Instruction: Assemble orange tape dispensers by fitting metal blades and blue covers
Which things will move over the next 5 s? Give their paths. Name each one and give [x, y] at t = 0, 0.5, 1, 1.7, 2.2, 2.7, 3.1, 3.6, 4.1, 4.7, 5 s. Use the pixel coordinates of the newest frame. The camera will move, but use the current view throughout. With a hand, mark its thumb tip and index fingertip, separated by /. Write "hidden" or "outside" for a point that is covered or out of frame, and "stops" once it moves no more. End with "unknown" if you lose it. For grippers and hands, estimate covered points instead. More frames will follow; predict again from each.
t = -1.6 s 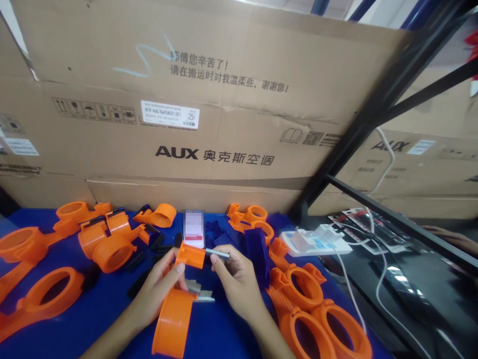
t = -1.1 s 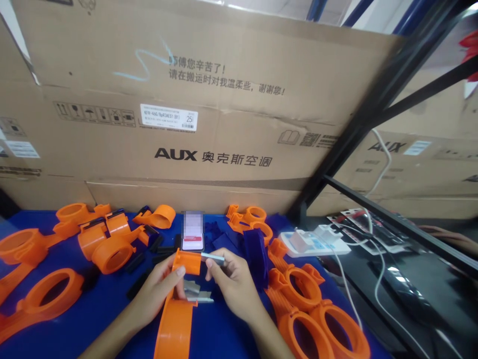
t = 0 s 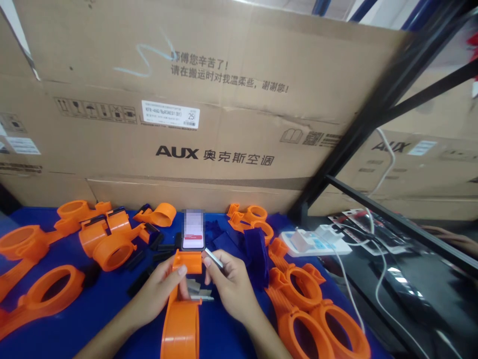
orange tape dispenser frame: [180, 311] [167, 316] [168, 309] [138, 283] [145, 287] [159, 301] [173, 315] [175, 307] [170, 309] stops
metal blade: [214, 259] [209, 271] [203, 249] [157, 228] [160, 229] [175, 241] [188, 251] [183, 250] [179, 249] [182, 251] [181, 252]
black plastic blade clip: hidden hidden hidden hidden hidden [188, 259] [191, 260] [183, 258] [179, 256] [182, 258] [181, 259]
left hand: [186, 261]/[186, 285] [188, 272]/[190, 277] [180, 255]/[180, 270] [151, 234]/[148, 264] [153, 238]/[148, 253] unknown
right hand: [206, 255]/[210, 276] [201, 269]/[208, 286] [214, 251]/[214, 256] [189, 281]/[181, 264] [169, 316]/[164, 293] [200, 269]/[198, 270] [200, 266]/[198, 258] [195, 275]/[189, 256] [212, 263]/[209, 253] [211, 259]/[208, 264] [214, 255]/[205, 261]

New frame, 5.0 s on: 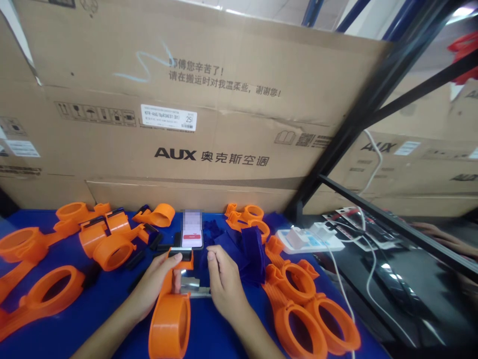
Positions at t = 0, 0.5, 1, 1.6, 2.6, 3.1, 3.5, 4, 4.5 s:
orange tape dispenser frame: [170, 307] [170, 306] [171, 308] [173, 307] [181, 314] [178, 315] [175, 315] [170, 317] [174, 322]
black plastic blade clip: [181, 256] [180, 254] [181, 254] [182, 254] [184, 264] [183, 264] [182, 264] [182, 264] [182, 275]
small blue side cover: [208, 253] [206, 257] [202, 253] [200, 257] [199, 270] [196, 269] [196, 270] [194, 269] [193, 284]
left hand: [182, 252]/[181, 267] [180, 250]/[181, 265] [181, 251]/[181, 266] [182, 252]/[181, 266] [193, 275]/[193, 268] [193, 272]/[189, 273] [191, 269]/[190, 272] [187, 273]/[187, 275] [186, 295]/[186, 248]
right hand: [213, 251]/[204, 258] [206, 256]/[205, 251] [210, 254]/[201, 250] [207, 260]/[200, 255] [203, 280]/[200, 261] [201, 279]/[199, 258] [201, 281]/[198, 260] [198, 281]/[199, 249] [197, 280]/[191, 247]

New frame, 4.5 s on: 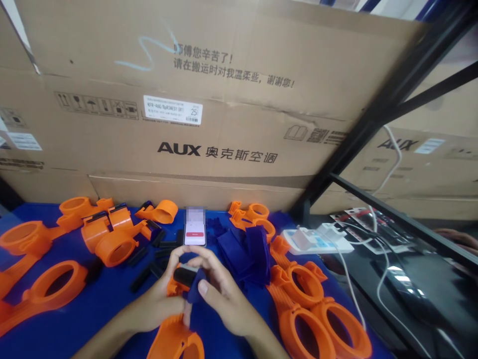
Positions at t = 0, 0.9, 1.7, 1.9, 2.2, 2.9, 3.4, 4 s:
orange tape dispenser frame: [176, 324] [174, 315] [186, 294] [191, 291] [194, 289] [189, 286] [177, 266] [172, 264]
small blue side cover: [196, 285] [192, 272] [172, 253] [173, 252] [172, 253] [171, 248] hidden hidden
large translucent blue cover: hidden [242, 248] [237, 248] [232, 248] [207, 266] [204, 263] [198, 268] [189, 276]
left hand: [189, 296]/[189, 248] [193, 273]/[202, 249] [179, 251]/[185, 242] [180, 250]/[185, 244] [180, 252]/[180, 237] [181, 247]/[181, 240] [176, 267]/[175, 230] unknown
right hand: [201, 282]/[194, 247] [213, 255]/[210, 245] [233, 246]/[229, 237] [229, 247]/[222, 234] [206, 266]/[197, 247] [202, 265]/[195, 247] [195, 286]/[199, 243] [192, 290]/[193, 253]

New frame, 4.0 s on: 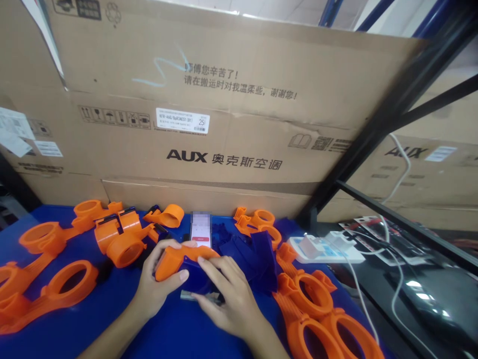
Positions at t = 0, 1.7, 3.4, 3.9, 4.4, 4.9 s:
orange tape dispenser frame: [183, 262] [75, 303] [75, 287] [76, 274] [77, 265] [77, 265]
orange tape dispenser frame: [57, 292] [57, 292] hidden hidden [172, 311] [199, 274]
metal blade: hidden hidden [79, 327] [89, 305] [95, 291] [95, 291]
black plastic blade clip: hidden hidden [76, 320] [86, 300] [92, 286] [92, 286]
large translucent blue cover: [196, 277] hidden hidden hidden [80, 275] [80, 275]
right hand: [199, 292]/[200, 256] [218, 285]/[202, 287] [215, 285]/[204, 290] [213, 283]/[204, 291] [195, 306]/[176, 295] [210, 263]/[195, 266]

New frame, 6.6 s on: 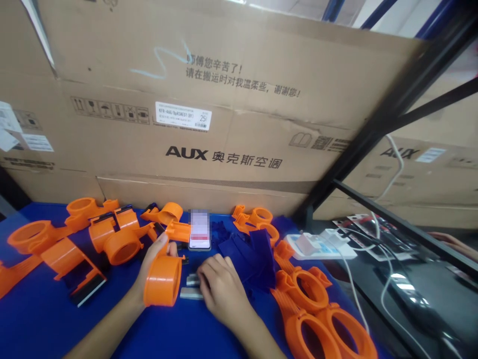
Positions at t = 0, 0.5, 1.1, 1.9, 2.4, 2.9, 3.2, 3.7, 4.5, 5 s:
orange tape dispenser frame: [164, 269] [182, 303] [183, 301] [190, 300] [165, 282] [165, 278] [175, 288] [189, 305] [185, 312] [186, 311]
metal blade: [194, 277] [224, 253] [221, 252] [211, 248] [179, 229] [177, 226] [185, 235] [189, 244] [195, 257] [193, 253]
black plastic blade clip: hidden hidden hidden hidden hidden [190, 267] [191, 266] [207, 255] [194, 264] [192, 260]
left hand: [169, 233]/[168, 254] [195, 259]/[197, 253] [193, 257]/[196, 252] [194, 257]/[197, 252] [172, 239]/[171, 249] [168, 238]/[165, 244] [182, 243]/[177, 260] [199, 261]/[201, 253] [196, 261]/[194, 271] [194, 257]/[193, 267]
right hand: [204, 275]/[199, 279] [223, 250]/[222, 254] [222, 252]/[218, 257] [222, 255]/[214, 246] [204, 274]/[195, 253] [196, 282]/[187, 269] [197, 281]/[193, 280] [213, 263]/[208, 252] [231, 254]/[235, 240] [240, 249]/[235, 244]

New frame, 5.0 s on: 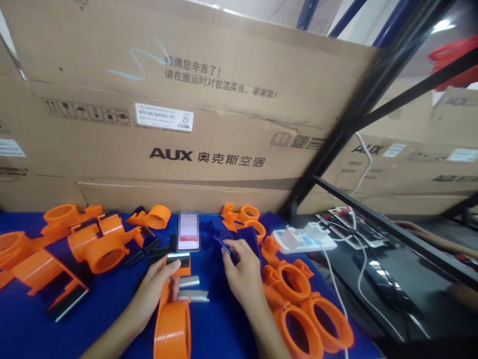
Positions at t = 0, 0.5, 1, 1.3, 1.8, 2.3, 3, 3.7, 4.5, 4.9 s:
orange tape dispenser frame: [173, 313] [173, 310] [161, 299] [163, 300] [168, 304] [169, 306] [173, 309] [173, 310] [173, 315] [175, 315]
metal blade: [178, 254] [175, 252] [159, 241] [161, 243] [168, 247] [170, 248] [175, 251] [176, 253] [178, 258] [181, 260]
black plastic blade clip: [178, 261] [176, 258] [160, 247] [163, 248] [169, 253] [171, 254] [176, 258] [175, 261] [177, 266] [180, 268]
large translucent blue cover: [226, 249] [210, 256] [211, 270] hidden hidden hidden hidden [231, 251] stops
small blue side cover: hidden hidden hidden hidden hidden [209, 244] [200, 257] [192, 263] [193, 272] [195, 272]
left hand: [181, 258]/[180, 268] [176, 255]/[177, 271] [161, 245]/[161, 267] [164, 247]/[163, 266] [171, 250]/[169, 270] [172, 253]/[170, 267] [178, 257]/[176, 271] [182, 264]/[178, 271] [183, 271]/[181, 279] [185, 274]/[185, 275]
right hand: [226, 247]/[222, 242] [213, 253]/[207, 244] [211, 274]/[206, 255] [199, 266]/[202, 247] [201, 258]/[205, 254] [200, 258]/[203, 249] [201, 259]/[204, 243] [192, 270]/[196, 271] [192, 276]/[200, 281] [195, 278]/[202, 282]

